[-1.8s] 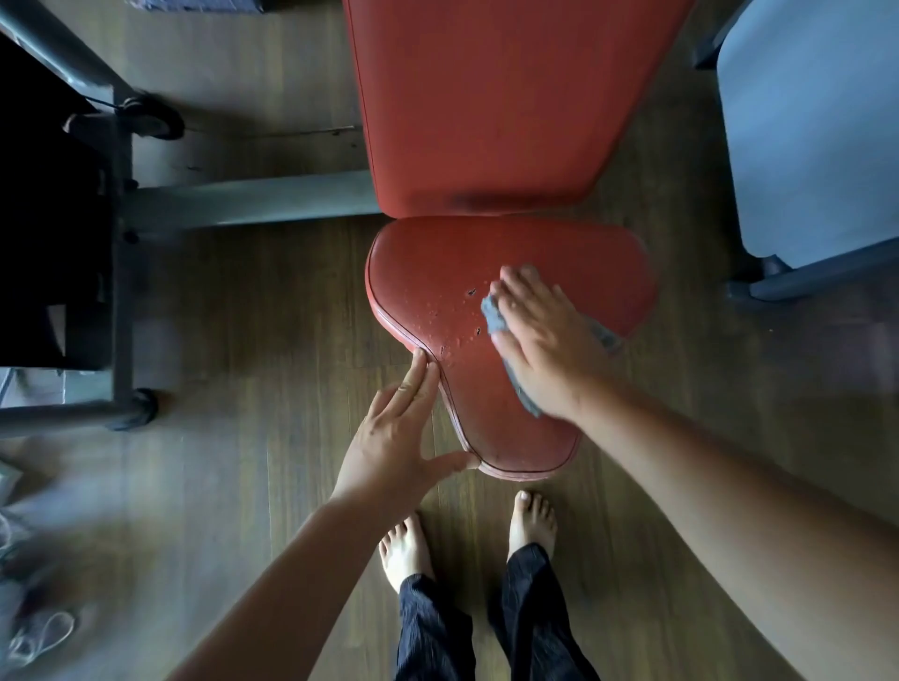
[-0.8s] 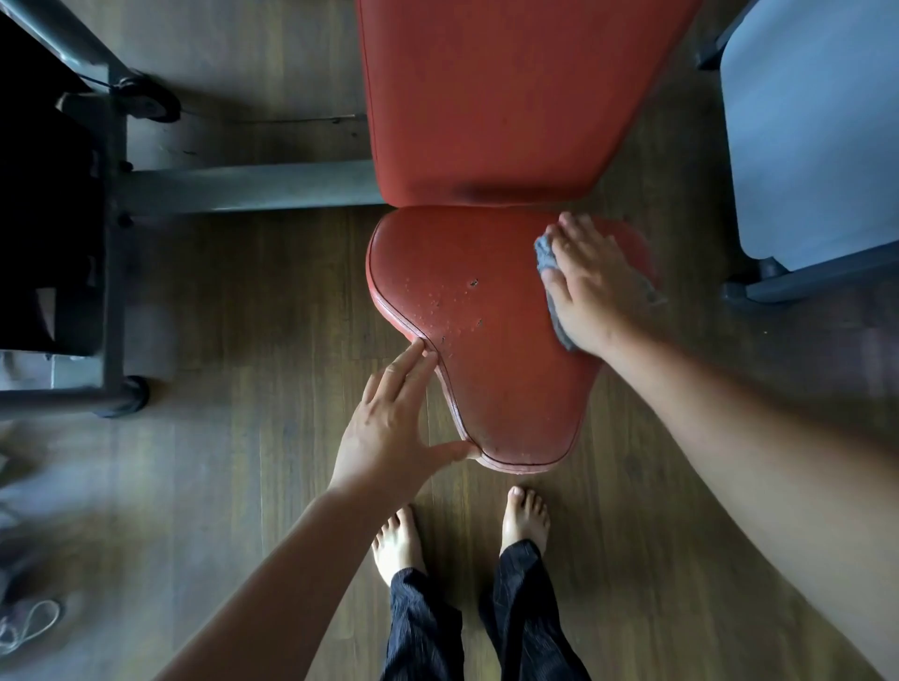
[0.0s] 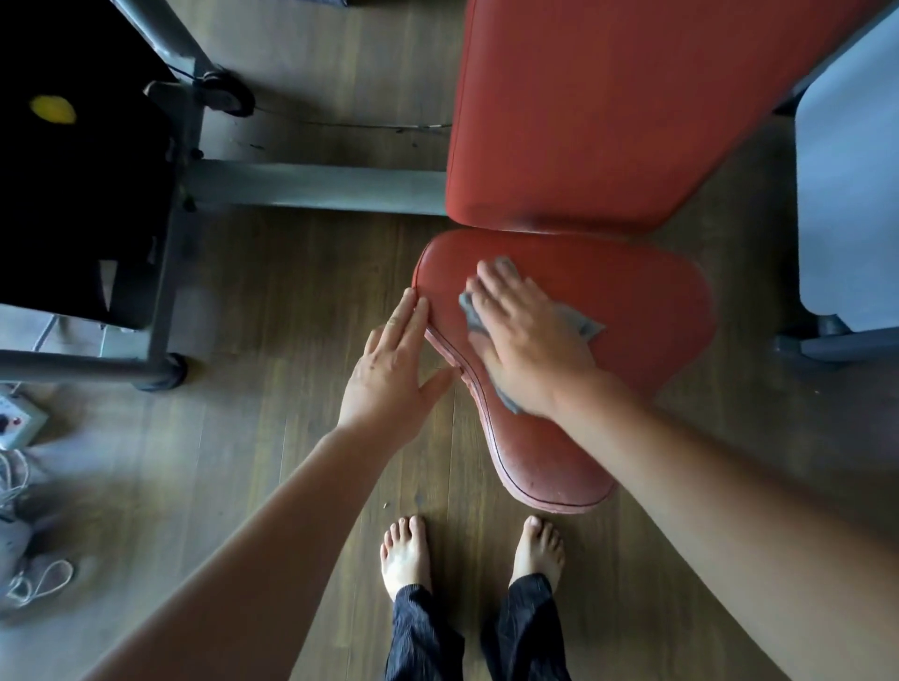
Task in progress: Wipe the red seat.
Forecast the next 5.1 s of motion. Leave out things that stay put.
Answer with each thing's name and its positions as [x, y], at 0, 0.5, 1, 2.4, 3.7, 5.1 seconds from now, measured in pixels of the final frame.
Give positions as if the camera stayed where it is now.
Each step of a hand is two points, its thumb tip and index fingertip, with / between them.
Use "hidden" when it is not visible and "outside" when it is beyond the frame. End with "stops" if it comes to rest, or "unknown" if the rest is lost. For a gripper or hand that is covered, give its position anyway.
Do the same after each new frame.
grey cleaning cloth: [508, 334] [491, 329] [489, 335] [543, 402] [534, 430] [596, 383]
left hand: [456, 365]/[419, 294] [462, 361]/[423, 288] [462, 362]/[420, 287] [484, 340]/[478, 294] [493, 356]/[483, 303] [513, 357]/[495, 300]
right hand: [476, 328]/[481, 282] [463, 337]/[462, 286] [463, 345]/[459, 293] [521, 397]/[521, 348] [513, 418]/[528, 369] [598, 352]/[595, 321]

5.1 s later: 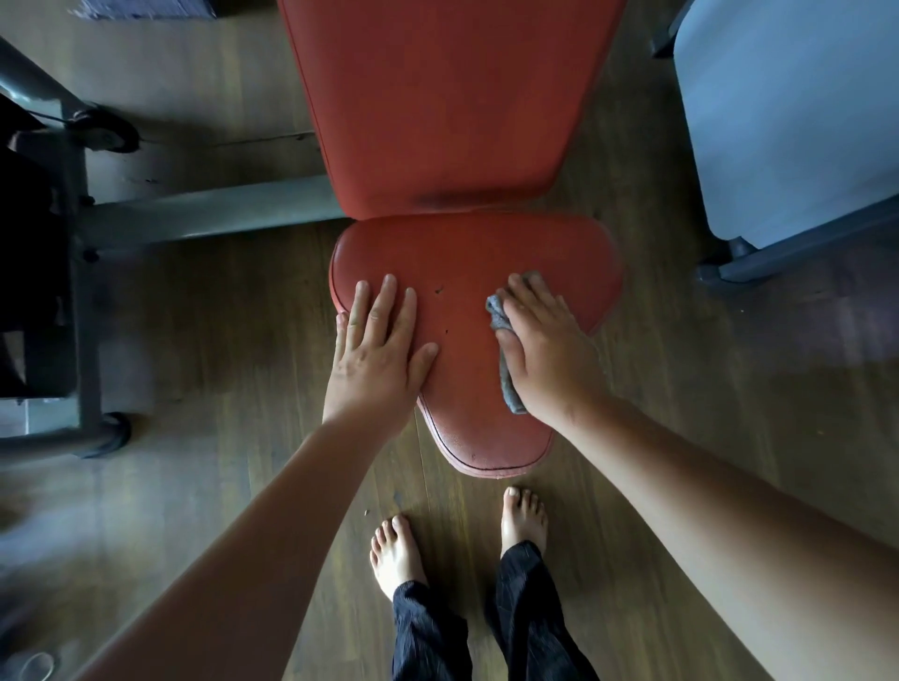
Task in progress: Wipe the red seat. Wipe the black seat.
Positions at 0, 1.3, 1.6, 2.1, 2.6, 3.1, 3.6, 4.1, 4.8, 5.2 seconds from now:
grey cleaning cloth: [514, 348] hidden hidden hidden hidden hidden hidden hidden outside outside

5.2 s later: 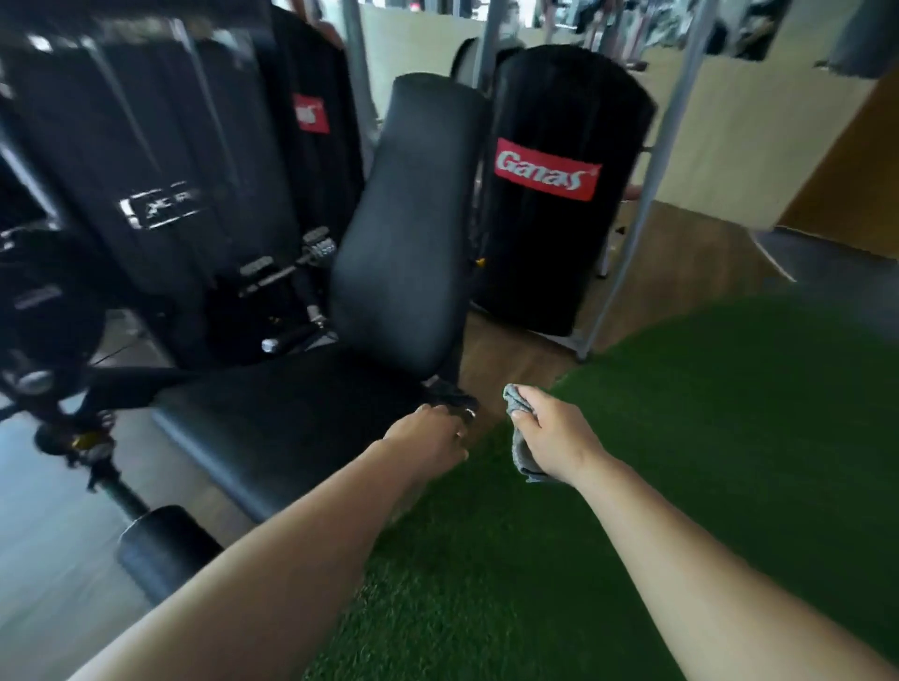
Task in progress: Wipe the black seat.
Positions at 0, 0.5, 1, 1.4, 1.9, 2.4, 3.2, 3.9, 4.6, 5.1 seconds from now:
grey cleaning cloth: [523, 438] [420, 401] [335, 424] [317, 442] [313, 427] [322, 408] [360, 404] [356, 392] [359, 396] [351, 397]
left hand: [462, 450]/[460, 431] [369, 449]/[354, 430] [285, 458]/[257, 455] [277, 472]/[242, 467] stops
right hand: [515, 404]/[509, 383] [409, 385]/[395, 374] [320, 413]/[306, 402] [296, 443]/[281, 420] [295, 420]/[284, 405] [312, 408]/[305, 393] [345, 393]/[337, 381] [344, 386]/[340, 373] [342, 387]/[336, 373] [338, 389]/[332, 376]

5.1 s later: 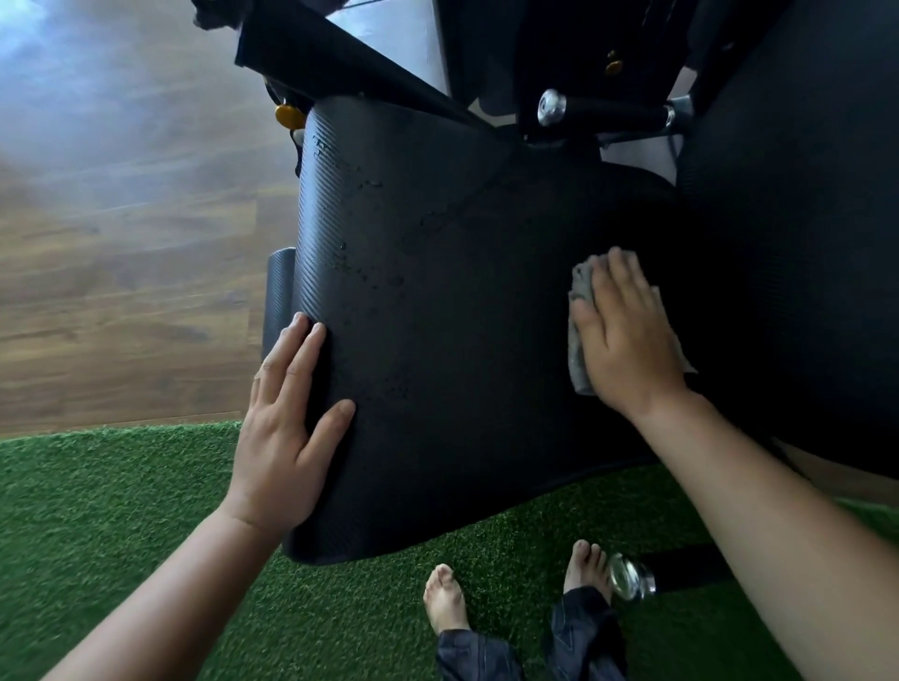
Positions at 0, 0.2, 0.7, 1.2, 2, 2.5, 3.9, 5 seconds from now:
grey cleaning cloth: [593, 326] [576, 207] [520, 200] [520, 217] [406, 157] [342, 153] [320, 309] [327, 519]
left hand: [342, 400]/[314, 330] [342, 400]/[317, 330] [342, 398]/[318, 331] [341, 398]/[318, 330] [343, 397]/[316, 330] [341, 398]/[317, 329] [281, 460]/[279, 402] [279, 507]/[275, 440]
right hand: [583, 297]/[599, 255] [572, 165]/[590, 146] [491, 171]/[520, 141] [509, 190]/[538, 162] [393, 122]/[415, 92] [323, 143]/[329, 101] [294, 316]/[293, 293] [312, 528]/[287, 501]

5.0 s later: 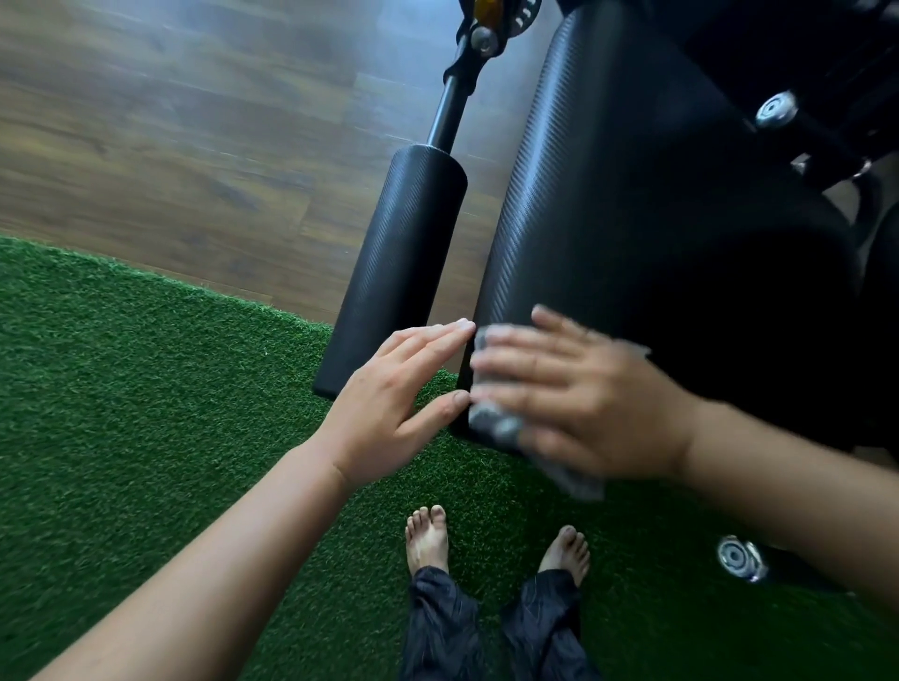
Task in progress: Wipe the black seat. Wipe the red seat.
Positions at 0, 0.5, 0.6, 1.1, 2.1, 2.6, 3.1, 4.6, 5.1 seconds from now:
grey cleaning cloth: [531, 413] [597, 357] [668, 298] [722, 348] [615, 238] [744, 309] [779, 389] outside hidden
left hand: [465, 387]/[467, 322] [538, 316]/[518, 262] [557, 325]/[530, 265] [567, 334]/[542, 270] [568, 337]/[545, 272] [569, 340]/[548, 269] [564, 341]/[544, 271] outside unknown
right hand: [513, 416]/[481, 383] [610, 319]/[622, 259] [674, 266]/[697, 225] [705, 329]/[734, 301] [638, 226]/[652, 179] [745, 300]/[754, 257] [800, 354]/[826, 329] unknown

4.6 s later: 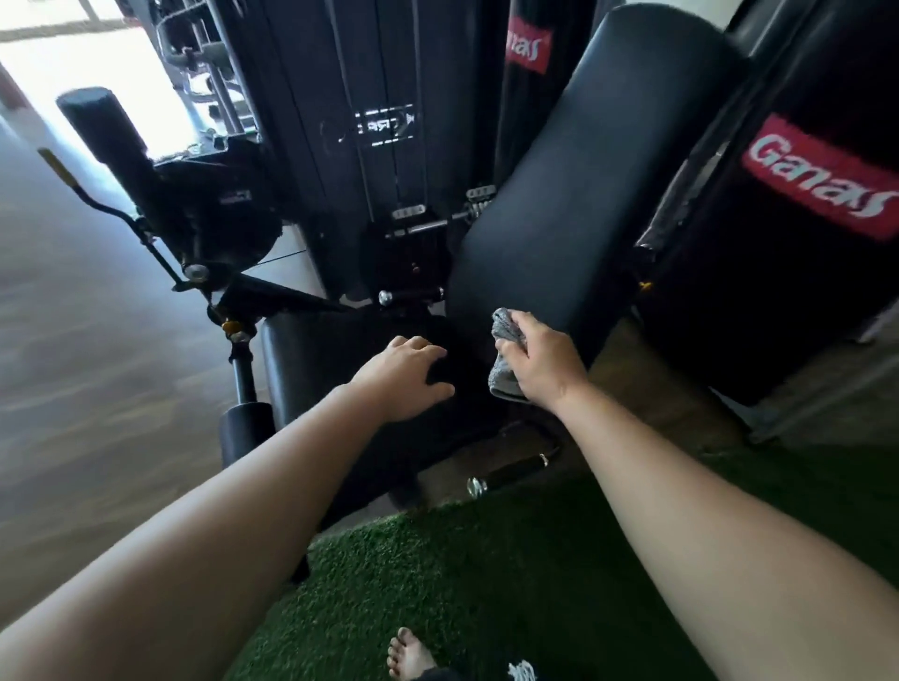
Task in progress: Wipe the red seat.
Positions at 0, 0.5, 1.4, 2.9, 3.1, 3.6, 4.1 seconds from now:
grey cleaning cloth: [507, 358] outside outside outside outside outside outside
left hand: [454, 386]/[444, 345] [836, 449]/[813, 393] outside outside outside outside outside
right hand: [500, 341]/[503, 318] outside outside outside outside outside outside

